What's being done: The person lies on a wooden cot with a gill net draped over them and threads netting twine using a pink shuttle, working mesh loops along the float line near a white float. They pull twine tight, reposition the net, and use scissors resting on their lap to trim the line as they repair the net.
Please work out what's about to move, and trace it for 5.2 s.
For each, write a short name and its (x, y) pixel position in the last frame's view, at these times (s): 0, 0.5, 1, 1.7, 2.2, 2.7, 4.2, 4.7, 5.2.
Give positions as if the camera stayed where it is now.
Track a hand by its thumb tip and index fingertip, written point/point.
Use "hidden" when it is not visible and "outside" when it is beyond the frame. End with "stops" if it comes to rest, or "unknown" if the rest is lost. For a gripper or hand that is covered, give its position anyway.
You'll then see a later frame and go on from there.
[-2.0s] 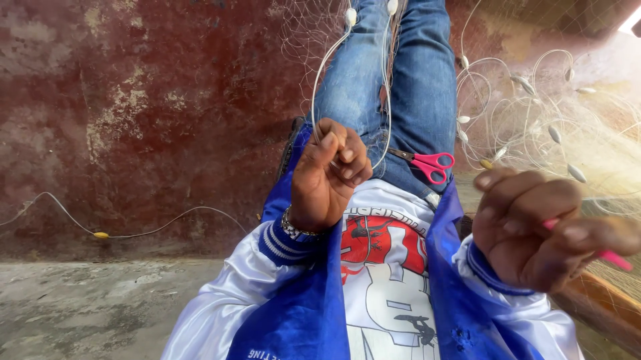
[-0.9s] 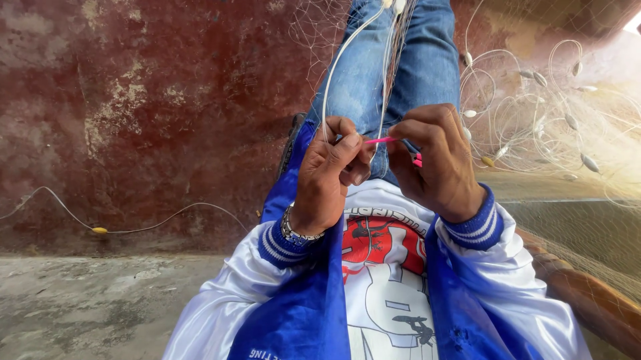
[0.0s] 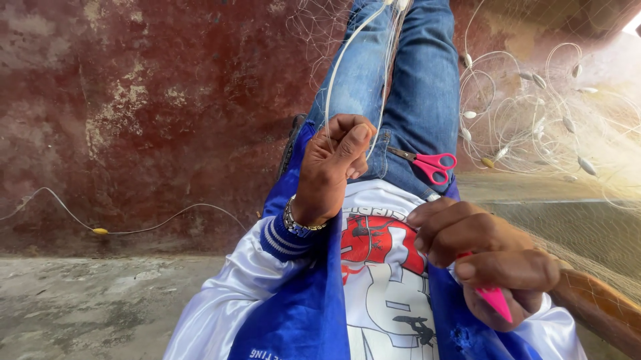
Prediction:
pink netting shuttle: (485, 288) (412, 152) (335, 165) (342, 194) (337, 202) (342, 200) (336, 187) stops
pink-handled scissors: (425, 163) (425, 163) (420, 160) (454, 172) (400, 179) (394, 176) (405, 163) (404, 163) (482, 181)
gill net with white float line: (357, 100) (354, 95) (348, 93) (377, 103) (369, 116) (371, 119) (358, 107) (364, 109) (365, 113)
left hand: (363, 130)/(371, 136) (360, 134)/(346, 114) (319, 133)/(326, 132) (332, 170)/(342, 172) (327, 179)/(340, 181) (335, 177)/(345, 178) (324, 161)/(334, 164) (330, 161)/(340, 165) (329, 162)/(336, 162)
right hand: (491, 299)/(471, 282) (405, 151)/(396, 138) (412, 143)/(415, 133) (471, 180)/(451, 161) (402, 175)/(401, 167) (400, 175)/(398, 161) (406, 161)/(409, 164) (406, 163)/(408, 163) (474, 166)/(470, 161)

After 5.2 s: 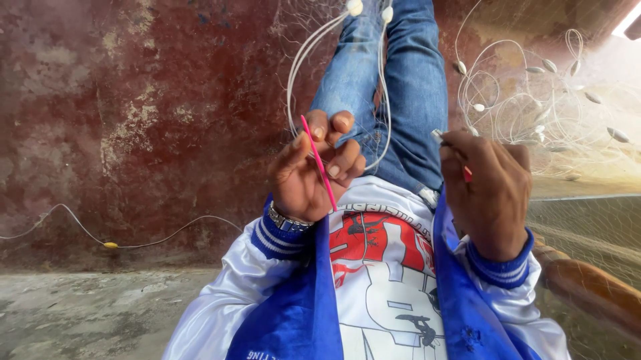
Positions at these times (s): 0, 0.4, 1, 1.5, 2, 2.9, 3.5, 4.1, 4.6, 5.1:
pink netting shuttle: (319, 163) (339, 162) (366, 148) (371, 131) (419, 139) (497, 152) (481, 152) (479, 145) stops
pink-handled scissors: (456, 158) (398, 157) (412, 158) (427, 159) stops
gill net with white float line: (339, 95) (370, 92) (392, 82) (394, 70) (407, 76) (404, 120) (394, 112) (390, 121) (388, 120) (385, 118)
left hand: (308, 140)/(316, 141) (324, 135)/(334, 136) (360, 118)/(367, 121) (364, 100)/(371, 103) (404, 123)/(409, 116) (333, 83)/(341, 77) (314, 66)/(318, 70) (322, 65)/(323, 78) (321, 67)/(323, 75) (305, 73)/(310, 76)
right hand: (450, 148)/(446, 143) (402, 161)/(404, 153) (391, 144)/(399, 138) (449, 133)/(452, 134) (412, 157)/(414, 142) (516, 125)/(511, 125) (482, 128)/(476, 126) (477, 125)/(469, 123) stops

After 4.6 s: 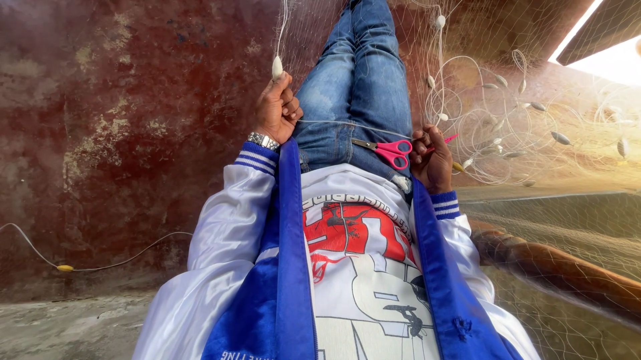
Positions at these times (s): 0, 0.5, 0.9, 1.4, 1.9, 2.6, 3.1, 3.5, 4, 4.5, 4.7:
pink netting shuttle: (439, 145) (441, 145) (439, 147) (402, 187) (435, 183) (402, 183) (459, 191) stops
gill net with white float line: (353, 124) (350, 122) (355, 136) (356, 126) (360, 151) (359, 151) (366, 169) stops
left hand: (288, 72)/(290, 80) (272, 79)/(278, 82) (289, 101)/(293, 99) (333, 154)/(339, 146) (315, 144)/(321, 139) (314, 145)/(316, 134) (306, 127)/(319, 123) (294, 122)/(303, 130) (285, 122)/(298, 135) (292, 130)/(298, 131) (299, 136)/(296, 133)
right hand: (434, 128)/(427, 127) (436, 127)/(429, 127) (431, 127)/(425, 125) (370, 184)/(367, 149) (407, 168)/(401, 165) (408, 185)/(370, 141) (506, 178)/(481, 193) (502, 175)/(475, 212) (500, 178)/(472, 211) (496, 174)/(467, 207) (495, 174)/(465, 207)

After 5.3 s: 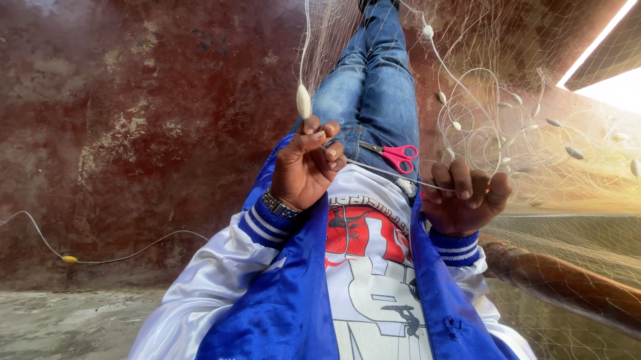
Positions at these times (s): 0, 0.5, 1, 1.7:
pink netting shuttle: (469, 194) (424, 187) (431, 184) (427, 191)
gill net with white float line: (375, 167) (378, 154) (379, 166) (370, 165)
left hand: (323, 136)/(309, 136) (335, 127)/(333, 156) (342, 133)/(353, 146) (323, 122)/(333, 119)
right hand: (505, 178)/(477, 208) (423, 185)/(384, 154) (426, 179)/(414, 179) (420, 190)/(412, 195)

